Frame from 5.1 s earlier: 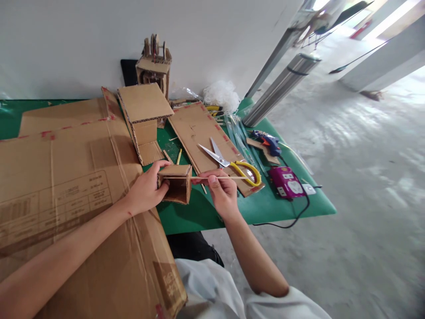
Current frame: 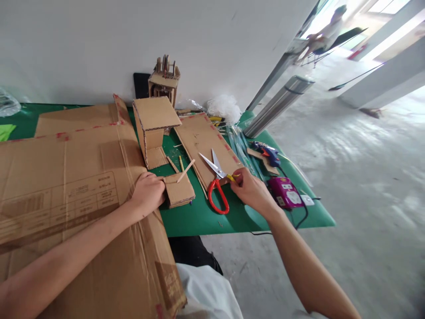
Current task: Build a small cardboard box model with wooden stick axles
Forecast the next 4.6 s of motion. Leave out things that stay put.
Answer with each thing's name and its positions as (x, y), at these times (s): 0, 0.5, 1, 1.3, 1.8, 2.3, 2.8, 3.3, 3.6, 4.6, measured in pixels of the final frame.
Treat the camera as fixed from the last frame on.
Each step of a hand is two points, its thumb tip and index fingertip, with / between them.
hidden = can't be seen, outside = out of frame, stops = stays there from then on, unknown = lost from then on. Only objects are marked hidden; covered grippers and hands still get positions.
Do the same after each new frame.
scissors with red and yellow handles: (221, 178) (252, 178) (278, 171) (256, 164) (267, 165) (270, 160) (220, 166) (205, 165) (204, 166) (202, 166)
left hand: (160, 192)/(161, 193) (161, 190)/(161, 193) (161, 192)/(161, 194) (161, 192)/(161, 194) (161, 191)/(161, 193) (164, 191)/(165, 191) (179, 206)/(170, 188) stops
right hand: (232, 183)/(233, 176) (252, 189)/(251, 190) (277, 205)/(267, 192) (264, 186)/(261, 178) (323, 153)/(293, 165) (381, 130)/(317, 158) (302, 133)/(249, 164) (260, 143)/(227, 167) (252, 144)/(223, 168) (257, 145)/(219, 170)

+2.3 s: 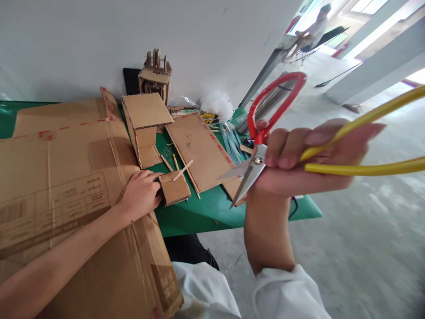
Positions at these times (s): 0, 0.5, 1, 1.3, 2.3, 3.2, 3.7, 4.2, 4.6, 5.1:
scissors with red and yellow handles: (262, 158) (213, 166) (198, 165) (197, 166) (194, 166) (195, 167) (194, 167) (194, 167) (188, 174) (186, 178)
left hand: (158, 191)/(159, 191) (174, 206)/(164, 188) (174, 207)/(166, 190) (174, 207)/(166, 190) (174, 206)/(166, 190) (173, 206)/(167, 190) (173, 206)/(167, 189) (173, 206)/(167, 190) (173, 206)/(172, 181) (171, 205)/(177, 188)
right hand: (371, 127)/(309, 155) (295, 131)/(242, 163) (253, 142)/(220, 167) (245, 142)/(216, 168) (249, 144)/(212, 170) (255, 146)/(213, 169) (243, 144)/(213, 169) (252, 146)/(214, 170) (233, 159)/(205, 183) (231, 167)/(203, 188)

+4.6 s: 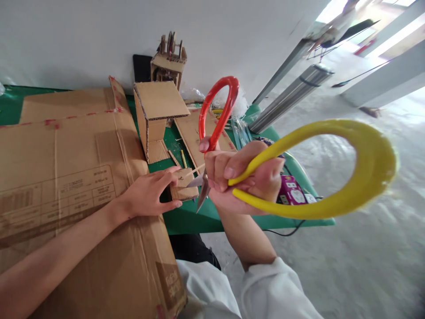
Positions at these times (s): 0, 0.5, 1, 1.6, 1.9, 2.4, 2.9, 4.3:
scissors with red and yellow handles: (211, 173) (207, 177) (208, 179) (208, 180) stops
wooden stick axle: (194, 171) (192, 173) (191, 174) (190, 175) (190, 175) (190, 175) stops
left hand: (181, 204)/(181, 177) (179, 203)/(186, 185) (179, 202)/(188, 185) stops
right hand: (278, 158)/(231, 185) (275, 168)/(228, 190) (271, 178)/(224, 194) (273, 184)/(226, 201) (266, 192)/(226, 198) (268, 190)/(225, 203) (265, 186)/(225, 200) (258, 193)/(222, 205)

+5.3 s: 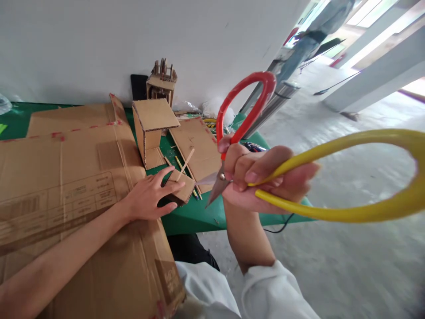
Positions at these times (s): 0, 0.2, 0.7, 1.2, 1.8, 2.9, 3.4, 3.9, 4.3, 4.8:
scissors with red and yellow handles: (227, 172) (223, 171) (213, 173) (205, 173) (203, 174) (201, 176) (202, 177) (201, 178) (201, 176) (231, 167)
wooden stick axle: (185, 166) (186, 175) (182, 173) (182, 180) (184, 182) (185, 188) (185, 188) (185, 188) (185, 187) (184, 179)
left hand: (176, 206)/(183, 185) (174, 203)/(177, 193) (180, 206)/(179, 178) (181, 210)/(186, 182) (181, 209)/(186, 184) (180, 209)/(188, 186) (180, 209)/(187, 186) (179, 209)/(186, 186) (180, 209)/(187, 186) (179, 209)/(186, 178)
right hand: (313, 166)/(255, 184) (285, 161)/(245, 182) (264, 159)/(228, 178) (247, 159)/(219, 178) (242, 162)/(212, 181) (238, 168)/(215, 185) (238, 167)/(214, 186) (238, 169)/(214, 186) (238, 166)/(214, 184) (335, 155)/(266, 179)

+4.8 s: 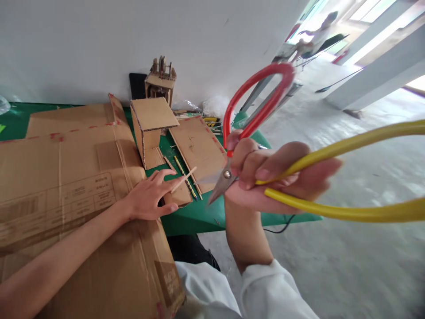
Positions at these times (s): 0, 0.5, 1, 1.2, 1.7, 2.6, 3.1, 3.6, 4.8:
scissors with red and yellow handles: (232, 168) (216, 173) (205, 175) (204, 173) (201, 175) (197, 178) (194, 181) (196, 181) (240, 186)
small cardboard box: (177, 193) (177, 199) (179, 201) (180, 200) (180, 200) (181, 200) (181, 201) (181, 201) (183, 196)
wooden stick axle: (184, 179) (182, 185) (179, 183) (179, 189) (177, 189) (179, 188) (179, 189) (179, 190) (195, 196)
left hand: (179, 210)/(186, 178) (178, 219)/(182, 184) (177, 223)/(186, 187) (176, 218)/(187, 187) (176, 218)/(186, 188) (179, 218)/(183, 192) (178, 219)/(186, 189) (179, 219)/(186, 189) (181, 213)/(183, 187)
right hand: (343, 157)/(268, 181) (278, 157)/(239, 180) (257, 157)/(225, 179) (254, 157)/(222, 178) (246, 158)/(218, 182) (233, 162)/(206, 183) (227, 167)/(203, 187) (232, 165)/(207, 185) (373, 195)/(280, 210)

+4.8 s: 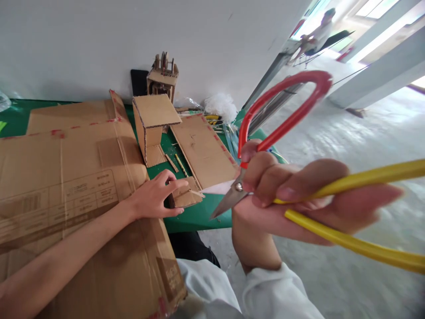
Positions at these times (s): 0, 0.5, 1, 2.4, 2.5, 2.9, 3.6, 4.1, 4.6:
scissors with red and yellow handles: (245, 183) (216, 184) (202, 182) (194, 181) (193, 181) (193, 179) (191, 179) stops
wooden stick axle: (197, 193) (192, 183) (195, 173) (192, 181) (191, 181) (190, 181) hidden hidden hidden
right hand: (386, 189)/(286, 207) (295, 199)/(239, 208) (257, 185)/(220, 198) (240, 183)/(211, 198) (237, 182)/(210, 197) (232, 183)/(207, 196) (229, 180)/(202, 197) (221, 176)/(198, 193) (214, 181)/(198, 193)

